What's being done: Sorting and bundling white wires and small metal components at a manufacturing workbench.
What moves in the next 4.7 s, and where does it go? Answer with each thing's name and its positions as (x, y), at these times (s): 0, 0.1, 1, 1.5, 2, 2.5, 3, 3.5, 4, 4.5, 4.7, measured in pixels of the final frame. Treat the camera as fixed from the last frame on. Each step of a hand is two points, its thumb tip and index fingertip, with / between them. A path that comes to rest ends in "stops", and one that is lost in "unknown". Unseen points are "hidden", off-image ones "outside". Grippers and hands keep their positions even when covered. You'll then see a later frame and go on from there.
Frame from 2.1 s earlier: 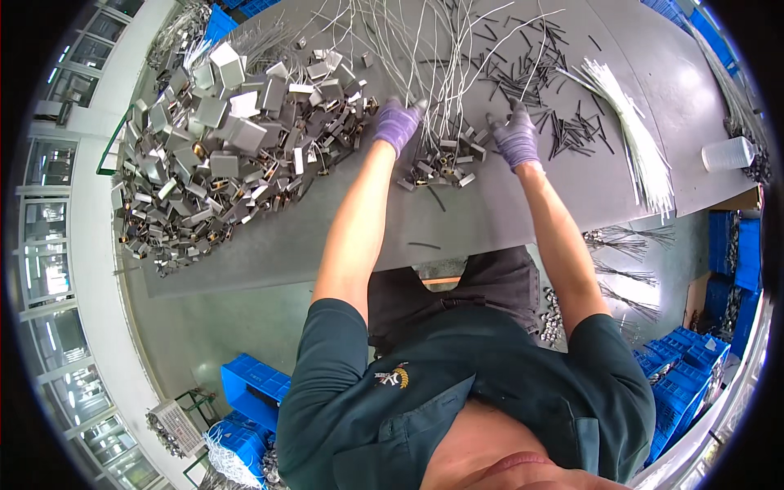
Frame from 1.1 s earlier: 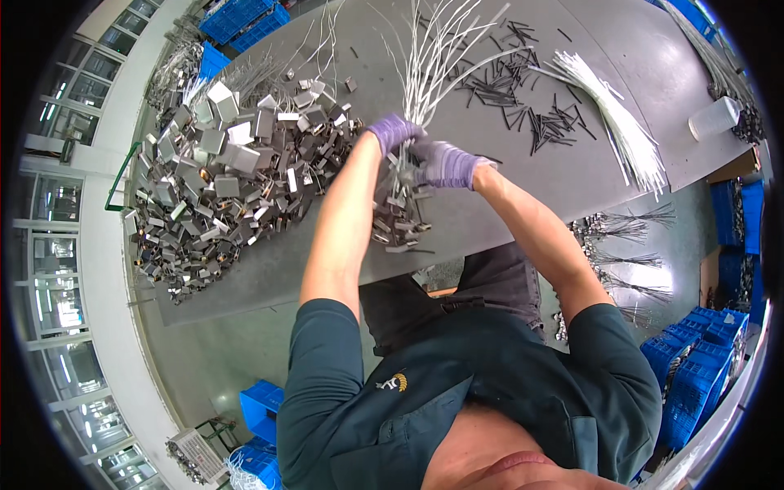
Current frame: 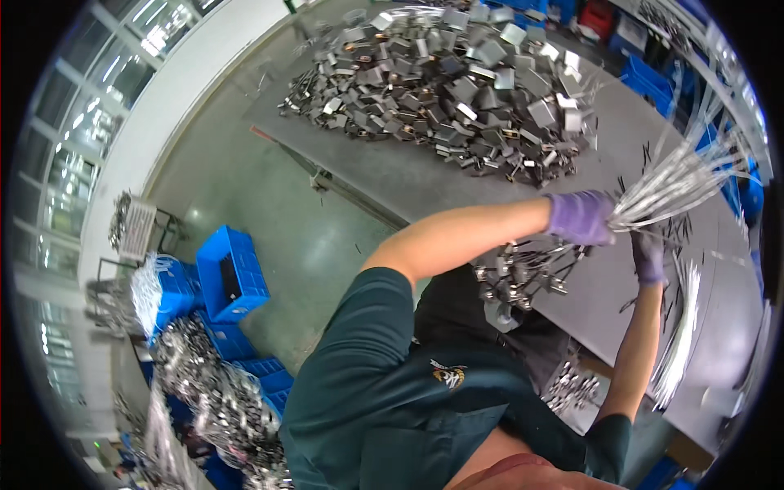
bundle of white wires with metal ends: (606, 220) (612, 219) (631, 193) (614, 189) (616, 194) (624, 215) (621, 219) (627, 229) (624, 226) (623, 229) (628, 235)
left hand: (607, 240)/(599, 232) (619, 240)/(611, 232) (687, 120)/(674, 130) (668, 98)/(661, 106) (668, 105)/(664, 116) (688, 136)/(677, 144) (683, 129)/(678, 137) (690, 149)/(687, 146) (690, 144)/(688, 146) (689, 157)/(687, 154) (692, 165)/(691, 159)
right hand: (640, 231)/(642, 204) (661, 216)/(667, 179) (671, 230)/(682, 212) (574, 266)/(578, 239) (576, 270)/(564, 242) (555, 278)/(562, 255) (527, 304)/(531, 279) (581, 285)/(589, 265) (555, 274)/(568, 253) (507, 311)/(521, 285) (500, 314)/(517, 282)

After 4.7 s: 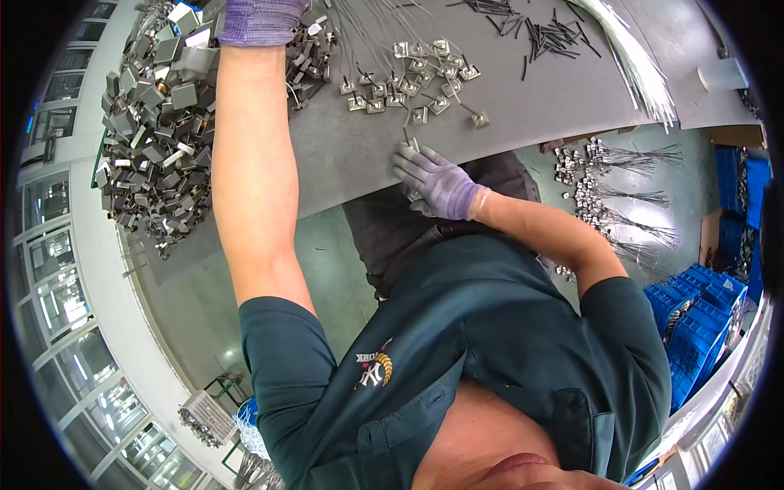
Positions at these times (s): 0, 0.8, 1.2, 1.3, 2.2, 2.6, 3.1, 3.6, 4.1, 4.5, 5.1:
bundle of white wires with metal ends: (377, 34) outside outside outside outside outside outside outside outside outside outside
white tie strip: hidden hidden hidden (621, 70) outside outside outside outside outside outside outside
right hand: (420, 203)/(398, 168) (438, 59)/(440, 41) (611, 84)/(619, 82) (630, 105)/(633, 107) outside outside outside outside unknown

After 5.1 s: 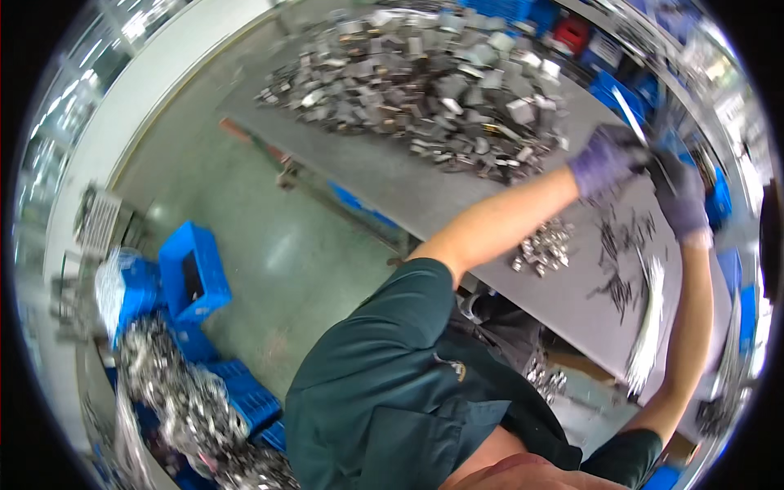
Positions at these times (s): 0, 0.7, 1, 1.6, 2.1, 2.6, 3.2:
bundle of white wires with metal ends: (637, 159) (627, 157) (626, 155) (630, 165) (634, 177) (634, 168) (628, 170)
white tie strip: (637, 129) (634, 143) (629, 146) (640, 158) (644, 174) (635, 169) (625, 164)
left hand: (641, 160)/(642, 150) (632, 156)/(636, 143) (633, 151)/(631, 141) (633, 167)/(625, 155) (635, 157)/(632, 170) (634, 179)/(633, 174) (631, 176)/(627, 160)
right hand: (654, 160)/(648, 142) (650, 173)/(643, 152) (643, 170)/(639, 148) (656, 168)/(657, 168) (650, 186)/(649, 184) (656, 170)/(645, 141) (646, 199)/(643, 190)

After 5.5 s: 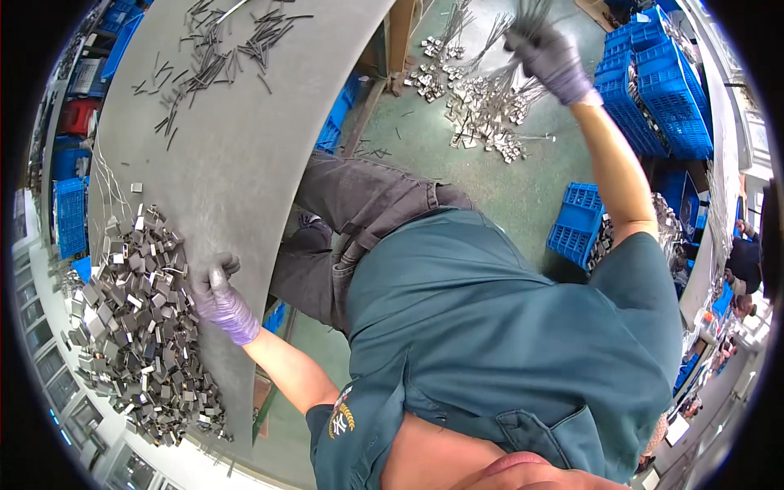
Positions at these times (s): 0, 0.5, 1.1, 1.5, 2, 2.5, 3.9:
bundle of white wires with metal ends: (514, 67) (497, 102) (470, 83) stops
handful of short black sleeves: hidden hidden hidden hidden (271, 40) (267, 46) (227, 71)
left hand: (215, 268)/(220, 259) (252, 281)/(253, 283) (243, 224)/(241, 227) (267, 206)/(261, 210) stops
right hand: (514, 34)/(520, 30) (476, 104)/(479, 104) (486, 157)/(486, 149) (332, 45)/(325, 41) (245, 40)/(212, 33) (264, 44)/(270, 20) (241, 66)/(235, 60)

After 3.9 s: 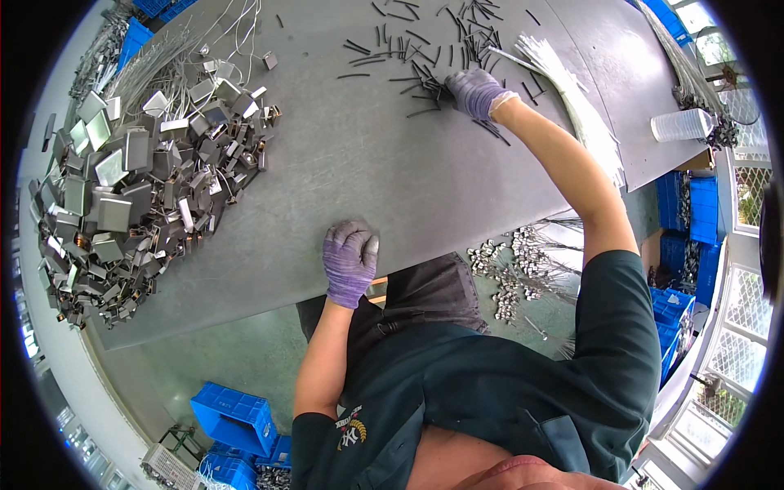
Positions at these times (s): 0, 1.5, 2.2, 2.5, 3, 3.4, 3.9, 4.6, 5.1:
handful of short black sleeves: (448, 88) (381, 99) (437, 98) (456, 75) (441, 78) (385, 105) (340, 162) (274, 190) (279, 174)
white wire with metal box end: hidden hidden hidden hidden hidden (251, 109) (268, 200) (293, 294) (281, 299)
left hand: (376, 239)/(368, 235) (355, 86)/(364, 83) (265, 162)/(254, 155) (284, 128)/(273, 121) (270, 141)/(267, 138) (267, 143)/(263, 143) (273, 249)/(277, 251) (299, 402)/(303, 399) (274, 399)/(274, 394)
right hand: (458, 97)/(458, 85) (371, 107)/(369, 97) (430, 93)/(427, 84) (448, 74)/(442, 63) (437, 76)/(442, 60) (372, 102)/(370, 104) (327, 157)/(327, 156) (258, 188)/(261, 193) (262, 163)/(262, 161)

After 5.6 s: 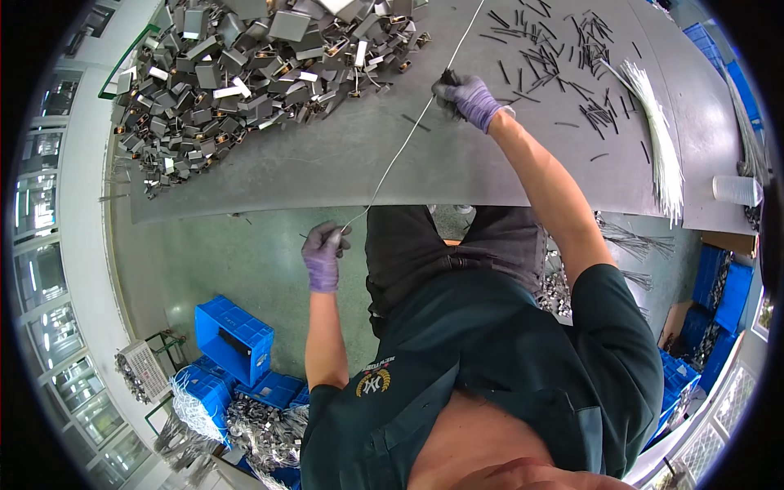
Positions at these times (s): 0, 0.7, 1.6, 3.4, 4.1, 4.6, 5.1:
handful of short black sleeves: (448, 91) (519, 38) (405, 147) (494, 114) (384, 118) (408, 99) (464, 67)
white wire with metal box end: (410, 135) (441, 107) (385, 161) (441, 36) stops
white wire with metal box end: hidden hidden hidden (364, 70) (375, 191) (386, 211) (403, 200)
single short black sleeve: hidden (480, 72) (386, 166) (441, 78) (441, 78) hidden hidden
left hand: (335, 234)/(334, 226) (358, 219)/(356, 213) (369, 208)/(364, 204) (372, 93)/(367, 88) (348, 323)/(347, 331) (315, 320)/(313, 327) (316, 298)/(315, 307)
right hand: (439, 75)/(442, 85) (502, 26)/(492, 25) (389, 144)/(394, 153) (487, 113)/(484, 103) (370, 112)/(369, 117) (393, 89)/(392, 93) (455, 58)/(445, 60)

